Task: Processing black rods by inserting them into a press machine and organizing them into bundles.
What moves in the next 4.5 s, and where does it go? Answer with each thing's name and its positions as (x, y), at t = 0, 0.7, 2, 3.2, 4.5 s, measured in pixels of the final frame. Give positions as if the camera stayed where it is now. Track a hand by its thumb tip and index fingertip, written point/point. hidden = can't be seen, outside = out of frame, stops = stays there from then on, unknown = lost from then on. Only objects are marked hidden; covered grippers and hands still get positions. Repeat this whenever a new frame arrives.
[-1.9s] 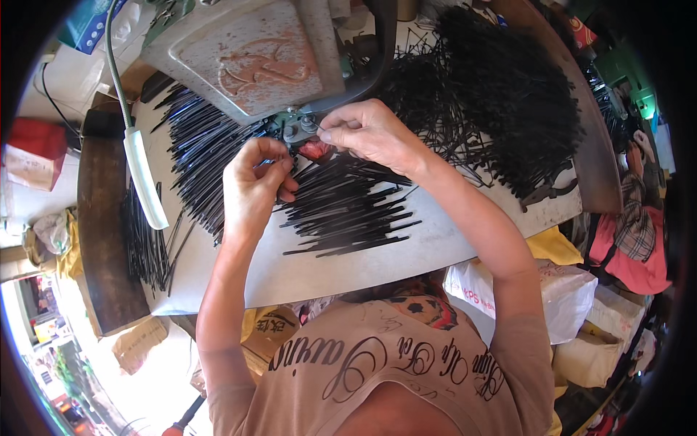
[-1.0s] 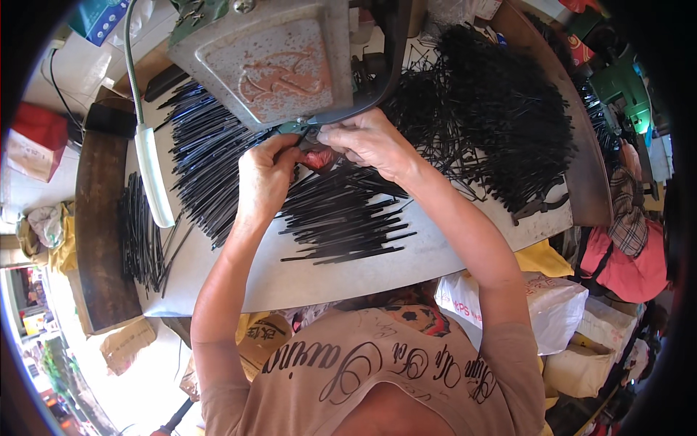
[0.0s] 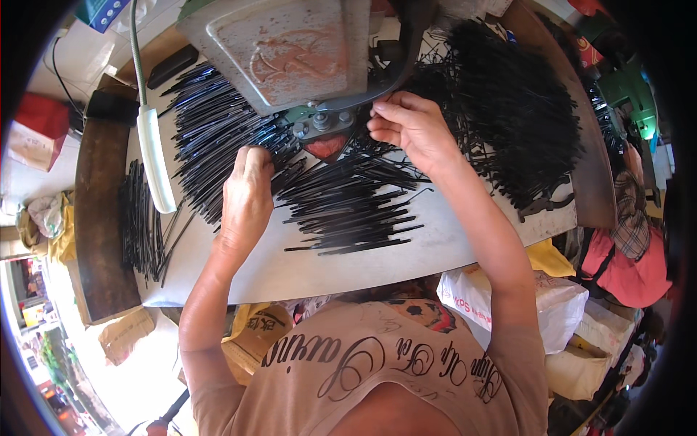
short black rod with wire: (379, 107) (390, 104) (402, 107) hidden hidden
hinged black rib: (265, 163) (296, 137) (289, 138) (292, 128) (327, 152)
left hand: (264, 168)/(268, 160) (293, 152)/(291, 135) (279, 151)/(282, 128) (305, 130)/(320, 141) (295, 132)/(303, 134)
right hand: (380, 103)/(376, 106) (359, 102)/(355, 100) (376, 115)/(380, 115) (368, 96)/(360, 97) (498, 164)/(496, 151)

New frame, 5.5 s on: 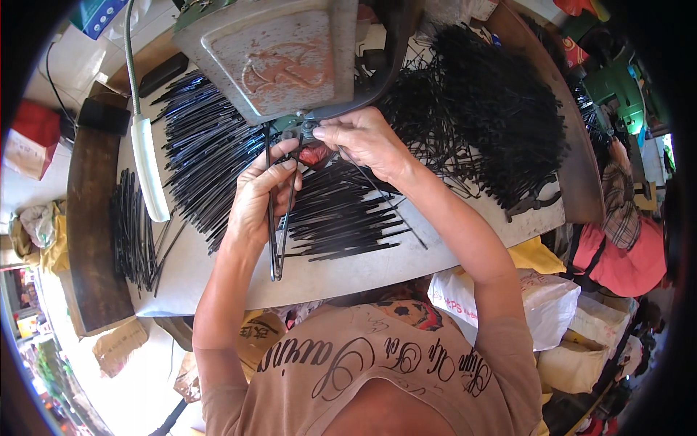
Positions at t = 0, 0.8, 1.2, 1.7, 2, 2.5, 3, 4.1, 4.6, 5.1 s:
hinged black rib: (278, 207) (282, 207) (283, 207) (281, 208) (293, 202) (299, 199) (297, 201) hidden hidden hidden
long thin black rod: (383, 197) (375, 196) (374, 197) (368, 206) (352, 206) (330, 205) (304, 204) hidden hidden hidden
left hand: (291, 161)/(295, 143) (295, 160)/(299, 144) (295, 162)/(299, 144) (293, 164)/(295, 168) (302, 154)/(303, 166) (305, 149)/(305, 161) (305, 144)/(294, 145) (302, 180)/(305, 170) (310, 182)/(307, 174) (303, 177)/(302, 169)
right hand: (319, 133)/(324, 143) (315, 128)/(325, 141) (316, 129)/(324, 140) (322, 140)/(325, 151) (318, 135)/(317, 149) (311, 135)/(310, 151) (313, 132)/(313, 150) (356, 165)/(349, 158) (380, 130)/(378, 128) (362, 118)/(357, 119)

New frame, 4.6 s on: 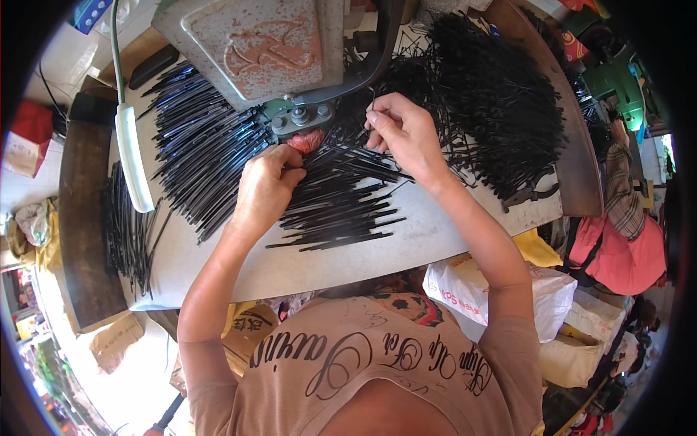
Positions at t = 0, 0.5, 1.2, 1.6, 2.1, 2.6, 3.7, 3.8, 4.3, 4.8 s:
short black rod: (305, 166) (305, 151) (284, 126) (288, 122) (290, 118) (324, 138) (337, 153) (335, 152) (332, 153) (327, 153)
thin hooked black wire: (370, 107) (358, 103) (345, 101) (344, 98) (343, 100) (342, 124) hidden hidden hidden hidden
hinged black rib: hidden hidden hidden hidden hidden hidden (278, 119) (278, 120) (277, 125) (263, 154)
left hand: (299, 170)/(296, 163) (291, 165)/(291, 157) (282, 138)/(282, 126) (286, 133)/(285, 122) (283, 131)/(285, 122) (301, 142)/(307, 146) (271, 133)/(272, 120) (272, 133)/(274, 121) (273, 133)/(273, 120) (256, 160)/(263, 170)
right hand: (372, 116)/(370, 114) (352, 104)/(347, 105) (339, 99)/(332, 100) (338, 95)/(329, 96) (336, 96)/(328, 97) (353, 120)/(349, 123) (318, 118)/(326, 138) (315, 119)/(323, 138) (313, 120)/(318, 141) (311, 121)/(314, 141)

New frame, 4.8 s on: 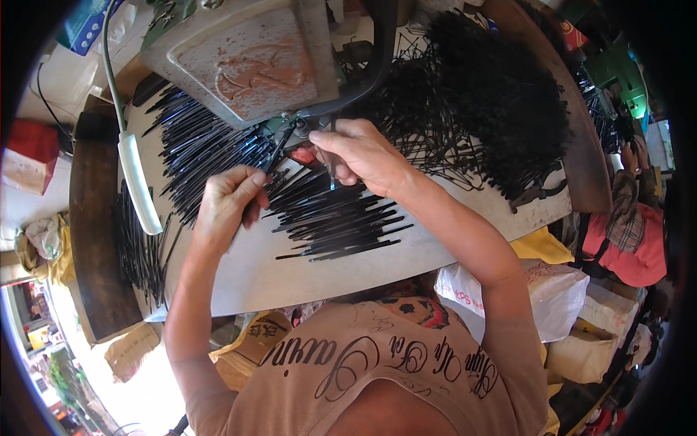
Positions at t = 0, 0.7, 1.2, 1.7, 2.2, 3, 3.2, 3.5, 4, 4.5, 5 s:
hinged black rib: (269, 167) (284, 135) (270, 124) (269, 126) (291, 153) (283, 204) (285, 205) stops
long thin black rod: hidden hidden hidden hidden (396, 132) (375, 138) (383, 187) (381, 188) (381, 189) (376, 190) (374, 194)
left hand: (262, 173)/(270, 183) (306, 157)/(313, 163) (271, 122)/(287, 130) (270, 127)/(285, 133) (265, 129)/(280, 133) (290, 163)/(290, 159) (296, 165)/(296, 149) (294, 164)/(292, 138) (296, 163)/(293, 136) (298, 161)/(293, 134) (296, 163)/(297, 142)
right hand: (314, 132)/(318, 152) (351, 97)/(340, 99) (343, 94)/(336, 96) (344, 95)/(333, 102) (411, 137)/(408, 125) (379, 135)/(373, 121) (319, 135)/(323, 141) (313, 125)/(318, 139) (311, 124)/(320, 141) (310, 123)/(318, 139) (311, 130)/(314, 142)

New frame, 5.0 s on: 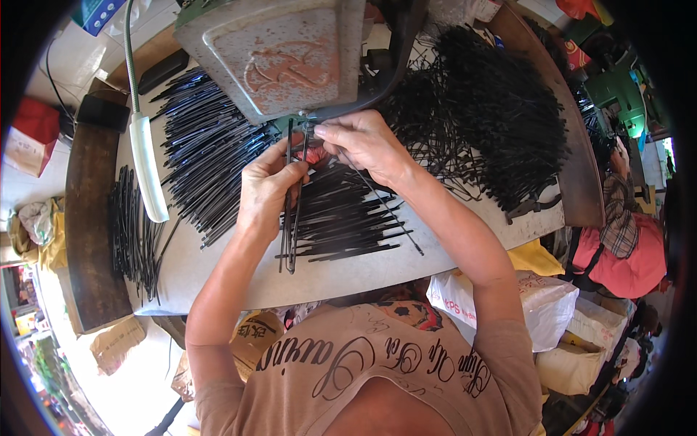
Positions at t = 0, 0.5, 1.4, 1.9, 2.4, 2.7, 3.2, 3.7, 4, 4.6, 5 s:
hinged black rib: (292, 201) (298, 197) (299, 199) (303, 196) (297, 197) (285, 197) (178, 207) hidden hidden hidden hidden
long thin black rod: (377, 197) (344, 206) (338, 210) (330, 209) (325, 209) (310, 207) hidden hidden hidden hidden hidden
short black rod: hidden hidden hidden hidden hidden hidden hidden hidden (309, 160) (288, 144) (286, 142)
thin hooked black wire: hidden hidden hidden hidden hidden hidden hidden hidden (379, 143) (398, 122) (411, 108)
left hand: (303, 163)/(304, 141) (307, 152)/(311, 160) (308, 150)/(297, 149) (308, 146)/(295, 145) (305, 146)/(295, 146) (301, 149)/(291, 147) (191, 200)/(182, 182) (303, 171)/(302, 166) (301, 166)/(300, 164) (281, 158)/(281, 146) (281, 156)/(281, 144)
right hand: (320, 130)/(322, 143) (316, 129)/(314, 145) (314, 129)/(314, 145) (313, 130)/(313, 146) (313, 130)/(311, 144) (347, 122)/(346, 126) (391, 128)/(388, 131) (396, 153)/(388, 144) (397, 146)/(394, 141) (406, 106)/(402, 110) (420, 92)/(411, 97)

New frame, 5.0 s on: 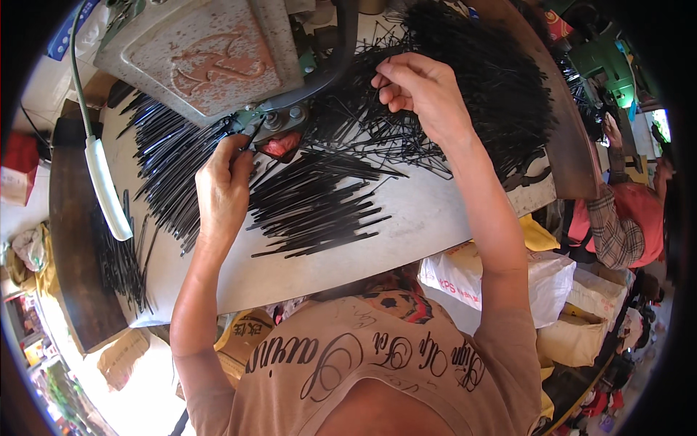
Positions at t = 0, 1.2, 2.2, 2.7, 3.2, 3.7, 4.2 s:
short black rod: (251, 138) (259, 131) (260, 129) (261, 125) (321, 158) (352, 171) (316, 155)
thin hooked black wire: (378, 87) (315, 100) (314, 97) (314, 100) (333, 136) (343, 118) hidden
hinged black rib: hidden hidden hidden hidden hidden (225, 198) (242, 141)
left hand: (246, 153)/(245, 141) (258, 146)/(256, 134) (255, 145)/(255, 131) (253, 148)/(253, 133) (287, 163)/(293, 163) (225, 202)/(225, 192) (244, 151)/(241, 131)
right hand: (386, 69)/(377, 75) (310, 95)/(303, 97) (310, 93)/(302, 95) (310, 94)/(301, 98) (340, 132)/(337, 131) (343, 138)/(347, 154) (291, 119)/(304, 138)

